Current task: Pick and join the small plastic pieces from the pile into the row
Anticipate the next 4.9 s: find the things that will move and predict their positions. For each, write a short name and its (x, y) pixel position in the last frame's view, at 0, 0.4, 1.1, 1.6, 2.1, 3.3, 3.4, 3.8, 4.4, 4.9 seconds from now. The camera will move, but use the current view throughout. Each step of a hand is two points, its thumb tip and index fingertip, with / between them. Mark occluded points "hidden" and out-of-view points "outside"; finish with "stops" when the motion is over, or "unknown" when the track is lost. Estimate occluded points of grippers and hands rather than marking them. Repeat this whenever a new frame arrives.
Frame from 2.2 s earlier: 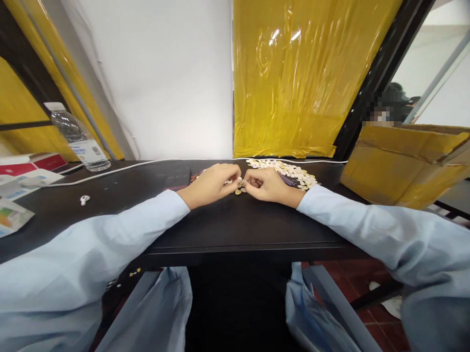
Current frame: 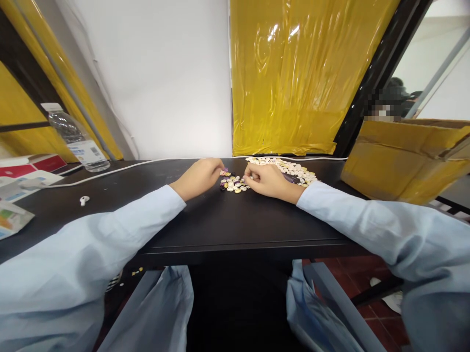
small pink plastic disc: (222, 172) (239, 177) (237, 178) hidden hidden hidden hidden hidden hidden hidden
left hand: (220, 170)/(224, 173) (240, 177)/(242, 177) (234, 180)/(238, 178) (225, 179)/(231, 178) (209, 180)/(216, 178) (228, 178)/(235, 177) (233, 179)/(238, 178) (240, 184)/(244, 184) (236, 181)/(243, 183) (237, 180)/(240, 182)
right hand: (248, 179)/(248, 181) (243, 181)/(245, 182) (249, 182)/(251, 185) (251, 182)/(257, 185) (250, 181)/(258, 184) (247, 180)/(247, 181) (246, 180)/(244, 179) (245, 184)/(249, 186) (244, 183)/(247, 184) (244, 182)/(246, 184)

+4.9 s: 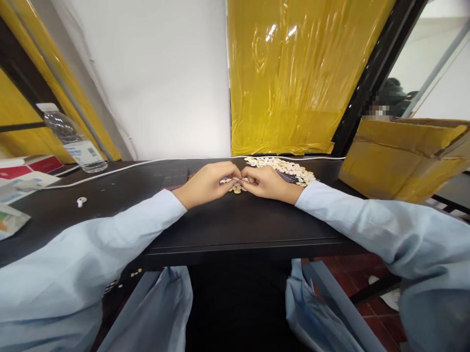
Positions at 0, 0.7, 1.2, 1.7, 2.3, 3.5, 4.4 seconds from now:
left hand: (236, 180)/(239, 182) (232, 176)/(236, 177) (231, 181)/(236, 181) (224, 179)/(231, 179) (208, 181)/(215, 182) (221, 177)/(233, 180) (238, 182)/(245, 179)

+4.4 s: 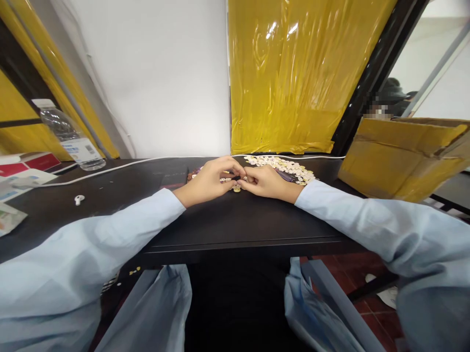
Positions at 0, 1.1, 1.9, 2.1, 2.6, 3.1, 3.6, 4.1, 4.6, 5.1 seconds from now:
small pale pink plastic disc: hidden hidden hidden hidden hidden hidden hidden hidden (222, 171) (235, 176)
left hand: (238, 180)/(245, 177) (237, 182)/(242, 177) (234, 183)/(241, 180) (232, 185)/(239, 181) (227, 182)/(233, 180) (211, 177)/(217, 175) (204, 177)/(214, 177) (204, 179)/(216, 179) (216, 171)/(225, 173) (232, 178)/(235, 177)

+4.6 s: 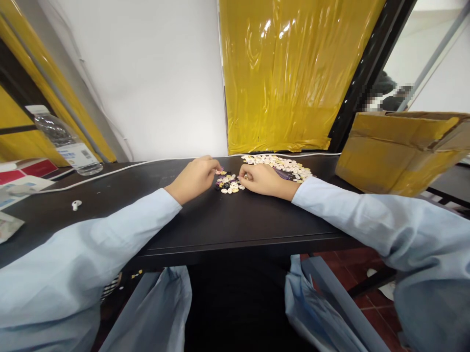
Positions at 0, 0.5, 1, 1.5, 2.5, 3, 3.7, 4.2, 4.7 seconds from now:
small pale pink plastic disc: (219, 172) (232, 176) (234, 180) (232, 181) (231, 178) hidden hidden hidden hidden
left hand: (213, 172)/(222, 173) (229, 178)/(232, 178) (235, 183)/(237, 180) (236, 183)/(234, 183) (229, 181)/(233, 180) (225, 178)/(229, 179) (200, 177)/(210, 173) (200, 175)/(208, 171) (200, 178)/(209, 175)

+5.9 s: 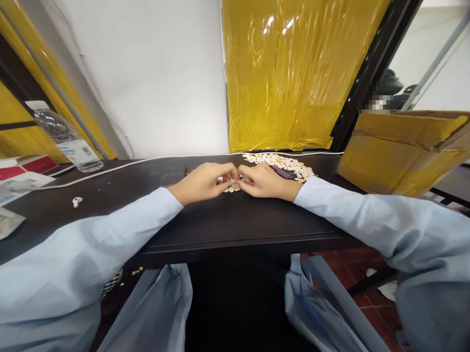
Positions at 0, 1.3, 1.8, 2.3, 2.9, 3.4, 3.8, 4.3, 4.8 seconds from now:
left hand: (234, 183)/(236, 182) (221, 180)/(211, 178) (221, 181)/(217, 178) (216, 180)/(216, 178) (214, 178)/(214, 179) (230, 175)/(235, 177) (233, 181)/(236, 179) (230, 179)/(234, 179) (205, 175)/(213, 174)
right hand: (238, 181)/(241, 183) (247, 177)/(248, 178) (247, 176)/(247, 179) (247, 177)/(247, 179) (245, 176)/(244, 177) (238, 181)/(238, 180) stops

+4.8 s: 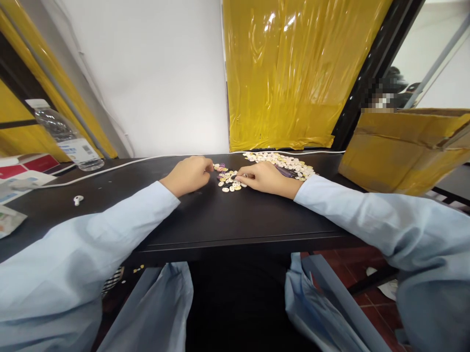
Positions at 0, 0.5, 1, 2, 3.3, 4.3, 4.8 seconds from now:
left hand: (205, 173)/(213, 173) (205, 177)/(205, 181) (204, 184)/(211, 184) (212, 185)/(206, 183) (233, 177)/(235, 179) (235, 176)/(240, 176) (233, 177)/(235, 179)

